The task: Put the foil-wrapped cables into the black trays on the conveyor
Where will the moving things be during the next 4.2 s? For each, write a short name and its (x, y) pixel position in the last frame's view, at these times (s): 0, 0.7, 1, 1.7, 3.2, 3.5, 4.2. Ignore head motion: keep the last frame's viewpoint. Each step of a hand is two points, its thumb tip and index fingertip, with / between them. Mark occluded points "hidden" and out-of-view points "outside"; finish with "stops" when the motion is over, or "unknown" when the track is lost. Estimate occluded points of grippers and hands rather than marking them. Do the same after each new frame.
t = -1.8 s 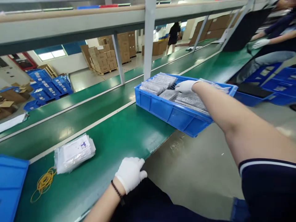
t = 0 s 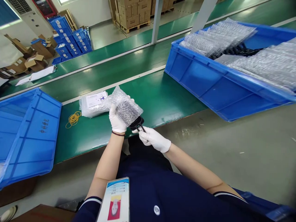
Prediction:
bubble-wrapped part with black cables: (126, 107) (134, 108) (136, 109) (135, 97) (123, 94) (121, 87) (122, 91)
left hand: (114, 103)/(127, 97) (138, 124)/(144, 111) (147, 123)/(145, 124) (140, 105)/(138, 97) (131, 102)/(122, 97) (132, 101)/(134, 94) (129, 100)/(128, 99)
right hand: (138, 132)/(134, 132) (143, 128)/(145, 130) (148, 123)/(145, 117) (223, 44)/(224, 44) (130, 97)/(133, 98) (129, 91)/(126, 100) (243, 63)/(257, 48)

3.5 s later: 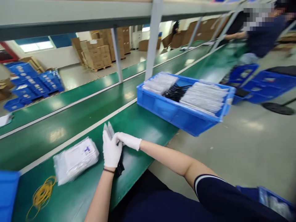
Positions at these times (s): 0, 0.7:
left hand: (120, 142)/(120, 134) (117, 142)/(115, 140)
right hand: (116, 135)/(114, 143) (184, 96)/(186, 87)

